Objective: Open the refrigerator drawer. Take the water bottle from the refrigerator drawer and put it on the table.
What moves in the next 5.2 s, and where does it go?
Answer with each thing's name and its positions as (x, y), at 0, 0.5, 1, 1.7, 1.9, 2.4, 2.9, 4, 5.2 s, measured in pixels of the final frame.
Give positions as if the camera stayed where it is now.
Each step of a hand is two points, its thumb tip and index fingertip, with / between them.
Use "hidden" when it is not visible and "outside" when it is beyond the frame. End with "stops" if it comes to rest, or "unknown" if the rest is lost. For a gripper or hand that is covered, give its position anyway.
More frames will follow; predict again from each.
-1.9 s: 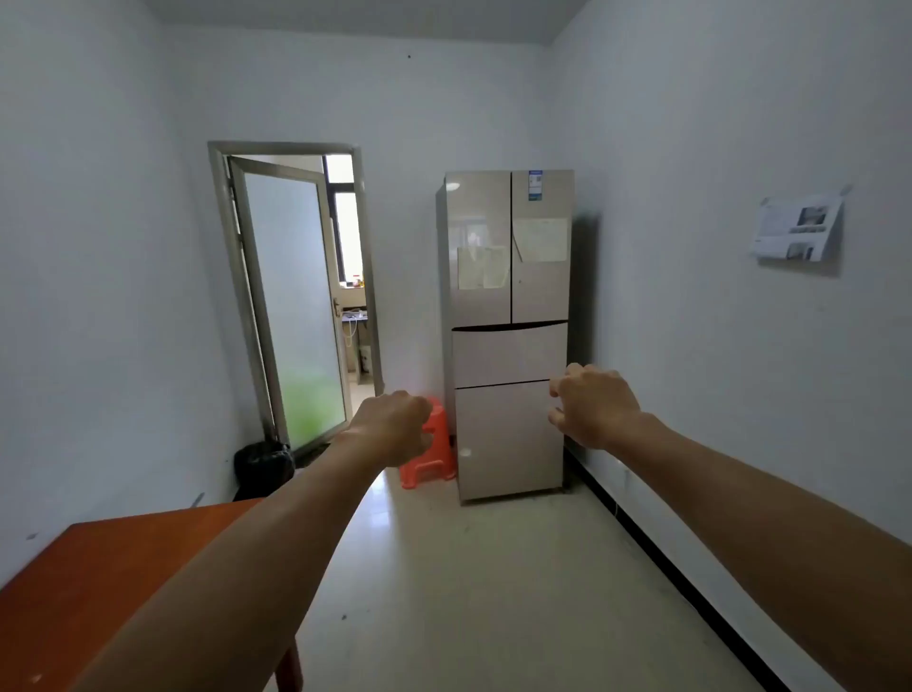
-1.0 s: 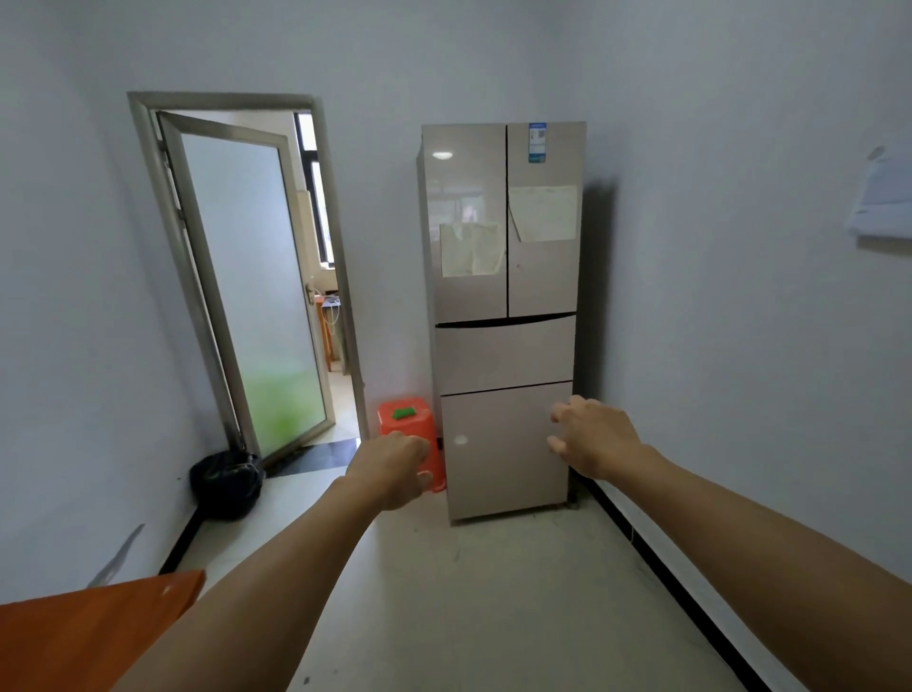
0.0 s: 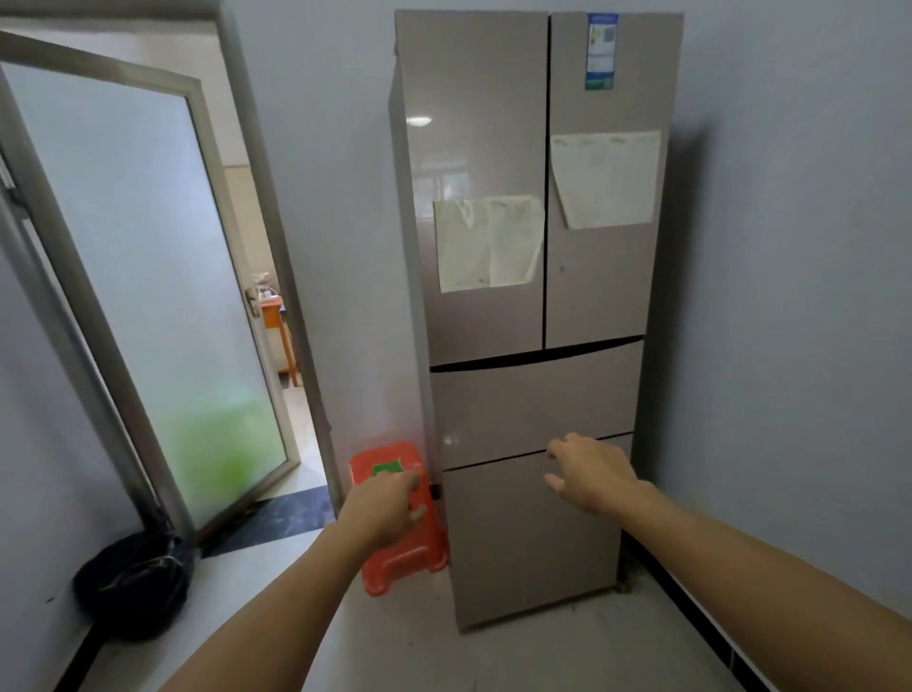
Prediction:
refrigerator middle door: (539, 405) (539, 405) (540, 407) (556, 438) (611, 473) (719, 483) (734, 459) (680, 412) (680, 412)
clear plastic drawer: hidden hidden hidden (515, 395) (515, 395) (515, 395) (515, 395) (526, 396) (544, 417)
left hand: (434, 501)/(428, 484) (431, 404)/(423, 408) (433, 345)/(430, 363) (484, 379)/(481, 400) (525, 393)/(521, 412) (678, 387)/(678, 373) (739, 387)/(745, 366) (485, 396)/(491, 400) (488, 419)/(509, 420)
right hand: (542, 470)/(548, 451) (491, 403)/(496, 394) (468, 384)/(473, 366) (530, 387)/(549, 375) (577, 404)/(609, 388) (737, 411)/(759, 406) (810, 396)/(829, 387) (587, 370)/(578, 379) (612, 400)/(603, 402)

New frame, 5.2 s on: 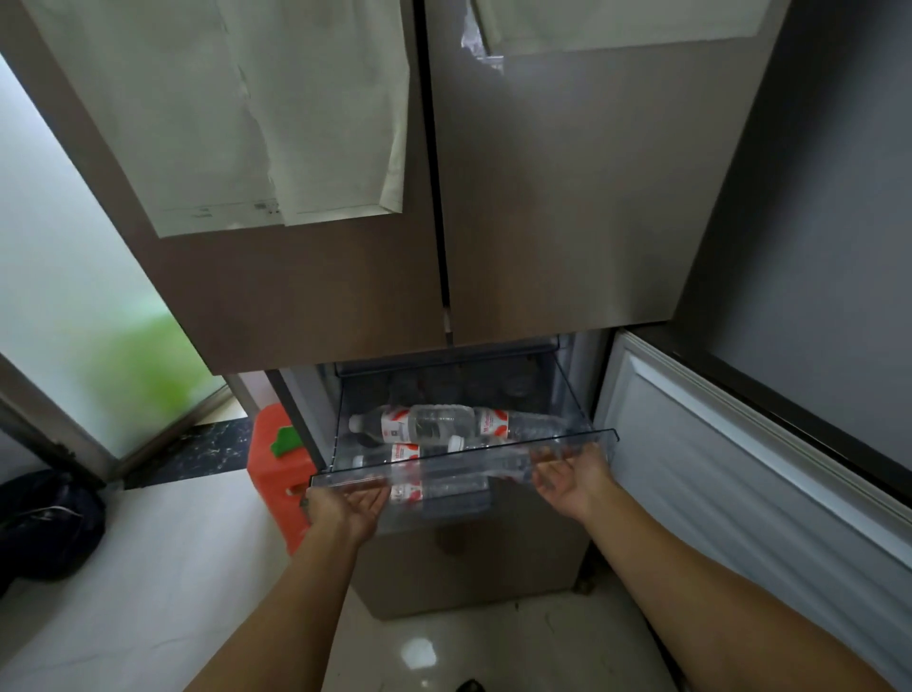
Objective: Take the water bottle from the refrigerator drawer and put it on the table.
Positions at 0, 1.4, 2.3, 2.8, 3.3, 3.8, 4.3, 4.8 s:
water bottle with red label: (506, 459) hidden (533, 422) (549, 421) (552, 412) (483, 392) outside hidden
water bottle with red label: (413, 424) (413, 424) (437, 426) (474, 438) (492, 416) (374, 417) hidden hidden
left hand: (326, 479)/(371, 478) (363, 490)/(374, 499) (393, 402)/(387, 412) (457, 421)/(455, 427) (486, 383)/(473, 385) (332, 382)/(311, 398) unknown
right hand: (577, 446)/(557, 451) (451, 453)/(453, 437) (500, 402)/(515, 390) (515, 383)/(529, 378) (539, 394)/(552, 388) (457, 350)/(473, 352) outside unknown

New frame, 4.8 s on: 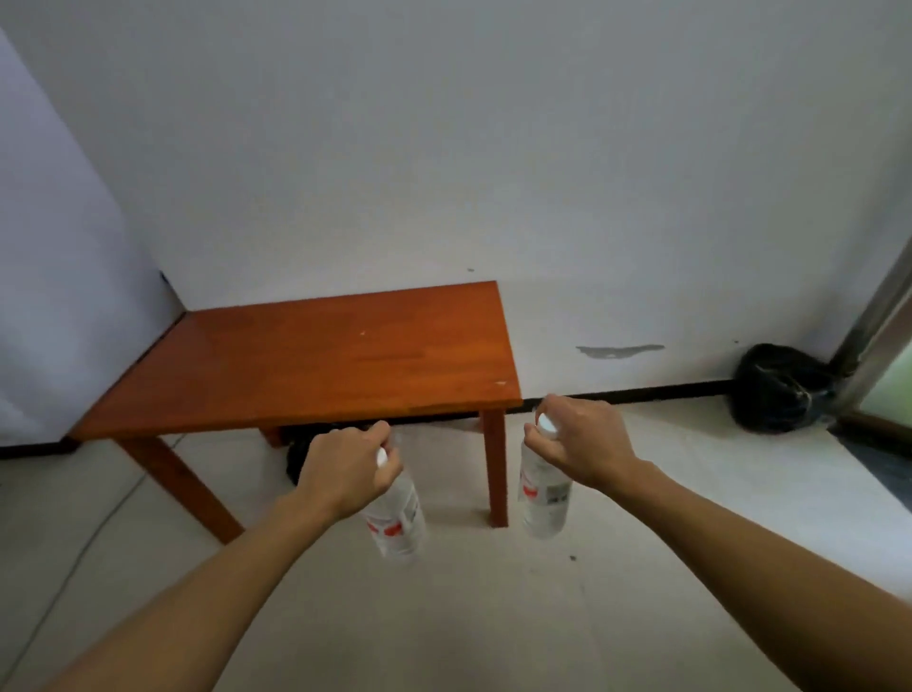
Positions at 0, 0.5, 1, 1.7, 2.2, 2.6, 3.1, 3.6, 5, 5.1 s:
water bottle with red label: (544, 482) (301, 381) (198, 338) (180, 284) (180, 267) (186, 265) (182, 272) hidden hidden hidden
water bottle with red label: (393, 509) (202, 448) (117, 375) (137, 307) (173, 283) (181, 282) (162, 277) hidden hidden hidden
left hand: (398, 445)/(380, 453) (202, 396)/(189, 406) (129, 339)/(120, 342) (135, 280)/(132, 286) (179, 263)/(177, 267) (190, 261)/(188, 269) (188, 250)/(189, 255) (285, 302)/(286, 304) outside outside
right hand: (519, 422)/(541, 421) (300, 353)/(320, 352) (206, 318)/(225, 318) (191, 277)/(203, 276) (198, 266)/(209, 266) (201, 267)/(211, 264) (220, 278)/(233, 273) (300, 334)/(318, 330) unknown

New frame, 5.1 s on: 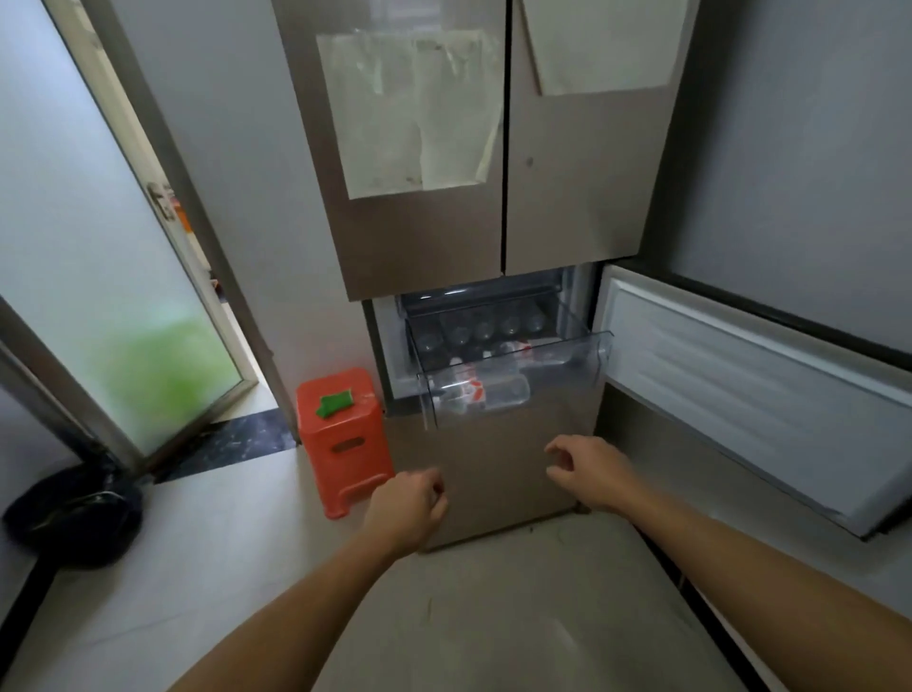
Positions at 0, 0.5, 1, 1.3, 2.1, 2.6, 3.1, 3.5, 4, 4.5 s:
water bottle with red label: (477, 390) (477, 390) (459, 400) (461, 397) (398, 372) (396, 367) (384, 364) (405, 353) (405, 335) (296, 552)
water bottle with red label: hidden hidden (474, 343) (474, 343) (474, 343) (474, 343) (481, 338) (495, 314) (501, 252) (445, 378)
left hand: (446, 492)/(439, 495) (436, 364)/(432, 366) (432, 359)/(427, 365) (430, 342)/(423, 345) (378, 310)/(377, 327) (374, 303)/(373, 320) (370, 294)/(361, 313) (397, 282)/(387, 291) (403, 259)/(386, 272) (281, 460)/(253, 491)
right hand: (546, 470)/(544, 449) (501, 346)/(501, 333) (485, 376)/(476, 369) (489, 371)/(476, 362) (474, 385)/(471, 390) (463, 366)/(459, 359) (449, 376)/(442, 366) (471, 342)/(474, 337) (482, 253)/(493, 259) (361, 378)/(372, 376)

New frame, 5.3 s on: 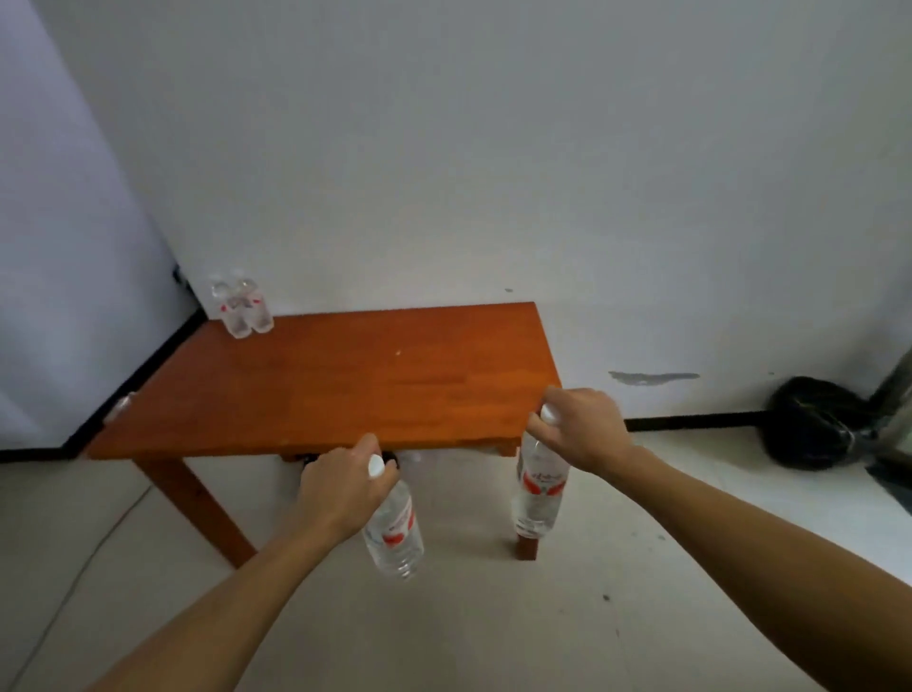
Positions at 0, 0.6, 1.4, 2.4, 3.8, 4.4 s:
water bottle with red label: (392, 524) (255, 407) (188, 325) (209, 295) hidden hidden
water bottle with red label: (542, 478) (337, 335) (247, 287) (219, 260) hidden hidden
left hand: (396, 456)/(374, 467) (242, 374)/(228, 381) (190, 305)/(181, 306) (214, 281)/(216, 280) (445, 492)/(458, 488) outside
right hand: (521, 411)/(547, 418) (333, 322)/(346, 319) (271, 290)/(284, 291) (250, 277)/(255, 270) (444, 616)/(479, 628) unknown

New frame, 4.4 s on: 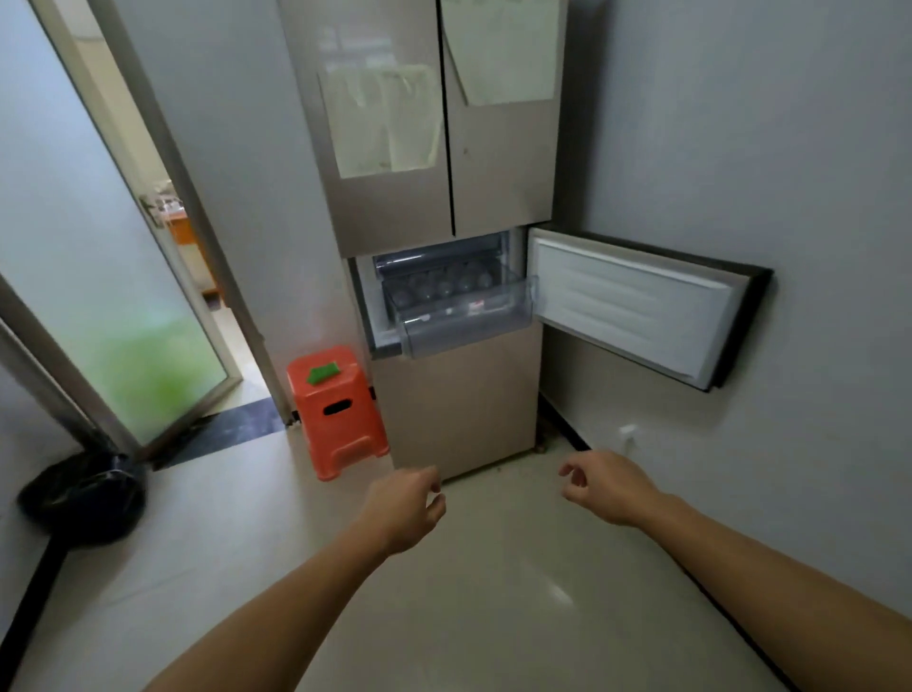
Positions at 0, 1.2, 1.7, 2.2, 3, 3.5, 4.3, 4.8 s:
clear plastic drawer: (463, 307) (462, 283) (466, 289) stops
water bottle with red label: hidden (484, 272) (484, 272) (484, 272) (461, 298) (430, 288) stops
water bottle with red label: hidden hidden hidden hidden hidden (446, 299) (459, 301) (464, 314)
left hand: (445, 493)/(438, 492) (440, 310)/(431, 298) (436, 307)/(430, 303) (441, 319)/(436, 317) (439, 284)/(434, 297) (406, 294)/(401, 303) (409, 292)/(403, 298) (405, 297)/(398, 305)
right hand: (558, 490)/(559, 476) (491, 291)/(487, 276) (492, 297)/(487, 294) (497, 313)/(497, 310) (480, 317)/(472, 310) (440, 286)/(449, 279) (464, 315)/(463, 286) (432, 292)/(439, 293)

